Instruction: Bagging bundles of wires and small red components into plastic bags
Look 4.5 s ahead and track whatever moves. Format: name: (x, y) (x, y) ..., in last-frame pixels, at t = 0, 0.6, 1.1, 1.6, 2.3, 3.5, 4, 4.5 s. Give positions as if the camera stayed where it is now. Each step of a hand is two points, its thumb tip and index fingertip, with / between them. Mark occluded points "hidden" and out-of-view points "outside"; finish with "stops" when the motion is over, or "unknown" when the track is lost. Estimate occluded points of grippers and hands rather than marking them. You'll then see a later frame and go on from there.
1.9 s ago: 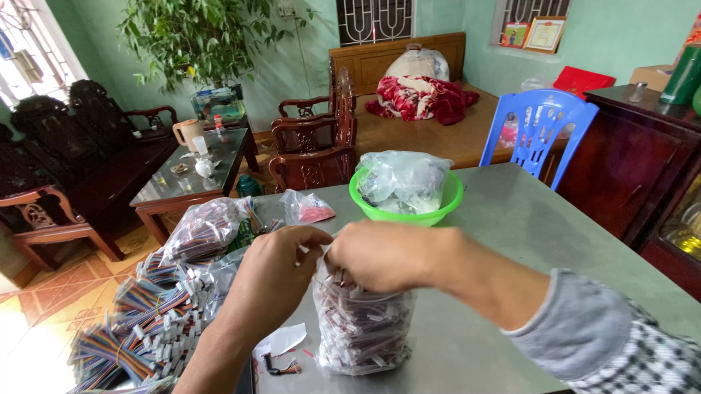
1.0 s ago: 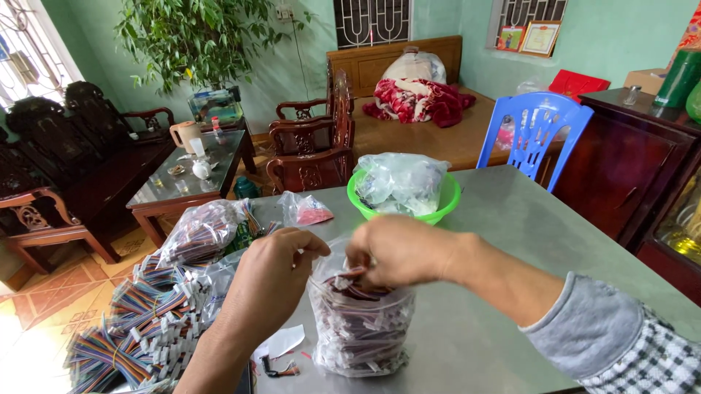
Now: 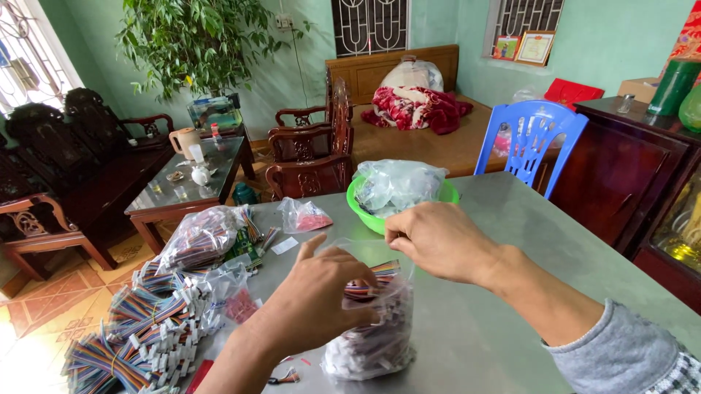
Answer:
left hand: (382, 319)/(376, 295) (352, 277)/(354, 299) (374, 281)/(357, 274) (375, 287)/(358, 268) (330, 278)/(330, 283) (330, 279)/(328, 284) (333, 284)/(333, 284) (336, 282)/(335, 284)
right hand: (398, 240)/(402, 250) (413, 243)/(416, 251) (411, 244)/(415, 252) (414, 244)/(420, 250) (359, 309)/(361, 288) (347, 285)/(353, 280) (346, 286)/(349, 289) (344, 279)/(350, 282)

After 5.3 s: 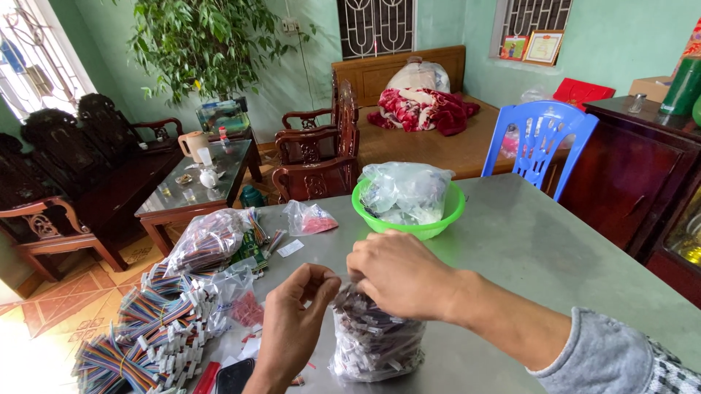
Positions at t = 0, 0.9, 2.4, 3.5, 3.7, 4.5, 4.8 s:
left hand: (336, 282)/(334, 291) (345, 284)/(354, 278) (368, 287)/(361, 284) (357, 285)/(354, 290) (351, 289)/(346, 292) (376, 285)/(367, 282) (375, 279)/(372, 280)
right hand: (364, 280)/(362, 286) (358, 305)/(378, 302) (370, 279)/(373, 282) (379, 278)/(385, 282) (378, 281)/(387, 282) (390, 270)/(397, 278) (400, 269)/(403, 277)

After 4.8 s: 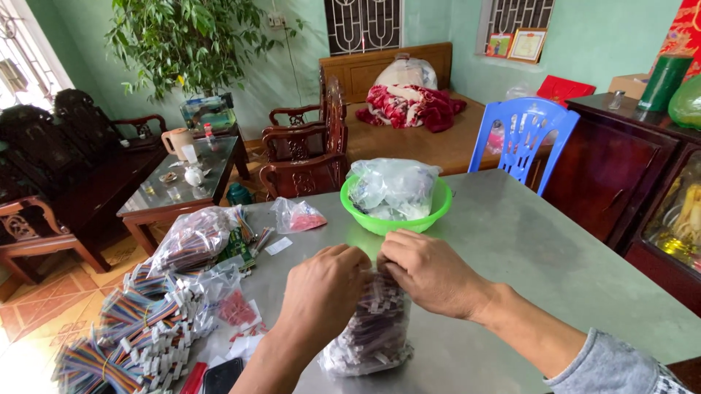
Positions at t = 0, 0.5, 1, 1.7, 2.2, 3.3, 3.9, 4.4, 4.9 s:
clear zip bag full of wire bundles: (372, 322) (374, 323) (373, 323) (373, 325) (371, 316) (380, 316) (379, 314) (380, 315) (388, 320)
left hand: (363, 271)/(360, 273) (370, 271)/(363, 281) (378, 268)/(371, 277) (380, 271)/(368, 280) (312, 291)/(315, 287) (344, 272)/(336, 281) (349, 271)/(349, 272) (359, 278)/(357, 265) (378, 285)/(401, 275)
right hand: (387, 262)/(391, 269) (392, 262)/(402, 269) (398, 259)/(407, 269) (387, 272)/(391, 274) (410, 263)/(403, 270) (425, 253)/(431, 263) (438, 259)/(438, 274) (427, 265)/(434, 274) (426, 266)/(434, 269)

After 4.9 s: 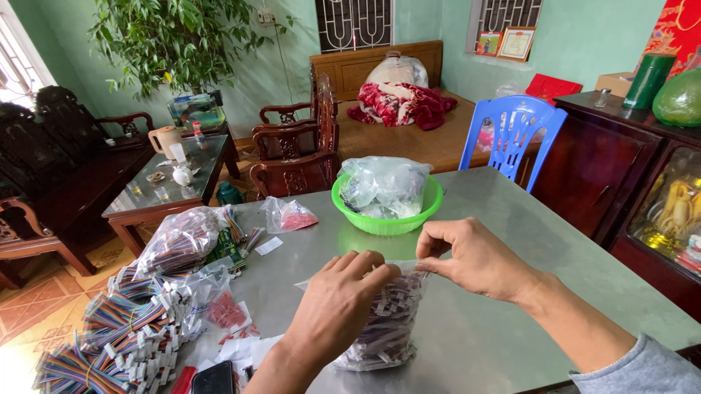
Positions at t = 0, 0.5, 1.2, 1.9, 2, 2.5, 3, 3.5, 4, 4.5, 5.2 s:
clear zip bag full of wire bundles: (380, 320) (382, 318) (379, 319) (382, 319) (382, 320) (383, 320) (381, 320) (381, 319) (384, 319) (369, 317) (363, 317)
left hand: (369, 285)/(393, 274) (373, 267)/(375, 257) (372, 268)/(373, 252) (378, 272)/(380, 252) (376, 272)/(384, 250) (375, 270)/(380, 246) (374, 269)/(378, 246) (375, 271)/(379, 247) (378, 268)/(388, 247) (331, 279)/(324, 284) (303, 288)/(299, 288)
right hand: (417, 265)/(425, 267) (388, 274)/(396, 264) (393, 261)/(400, 264) (398, 264)/(404, 269) (400, 263)/(406, 270) (405, 260)/(409, 264) (415, 258)/(416, 265) (426, 253)/(417, 264) (418, 264)/(418, 265) (412, 272)/(407, 259) (381, 280)/(376, 269)

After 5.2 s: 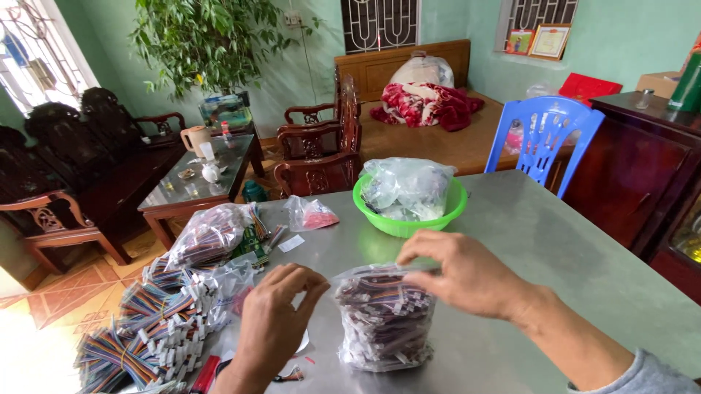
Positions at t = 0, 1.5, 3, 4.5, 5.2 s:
clear zip bag full of wire bundles: (384, 317) (398, 318) (403, 322) (522, 231) (538, 234)
left hand: (326, 286)/(321, 285) (352, 266)/(350, 273) (369, 267)/(362, 269) (283, 371)/(279, 349) (217, 235)/(162, 241)
right hand: (404, 281)/(398, 270) (365, 266)/(372, 268) (475, 279)/(492, 276) (507, 264)/(525, 224) (346, 380)/(351, 322)

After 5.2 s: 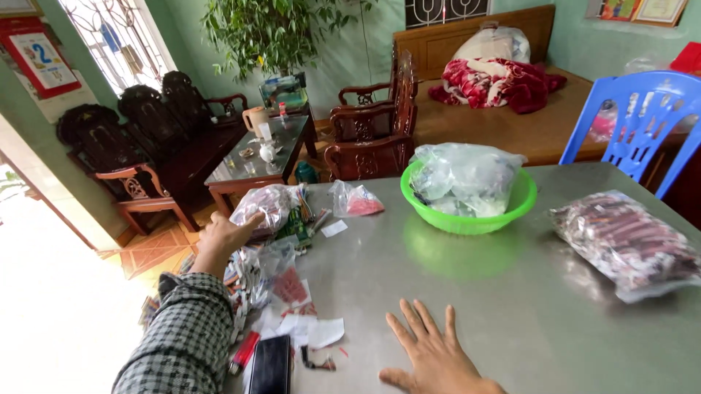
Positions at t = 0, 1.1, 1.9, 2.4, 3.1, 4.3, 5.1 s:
clear plastic bag of rainbow ribbon wires: (264, 208) (264, 182) (419, 295) (384, 293) (376, 282) (386, 284) (401, 275)
left hand: (263, 215)/(215, 216) (255, 178)/(240, 186) (363, 269)/(391, 254) (400, 369)/outside (380, 343)/(388, 329) (385, 370)/(371, 375) (396, 264)/(379, 237)
right hand: (379, 376)/(389, 315) (381, 344)/(390, 304) (475, 299)/(470, 282) (431, 346)/(430, 320) (393, 325)/(387, 326) (414, 296)/(424, 263) outside

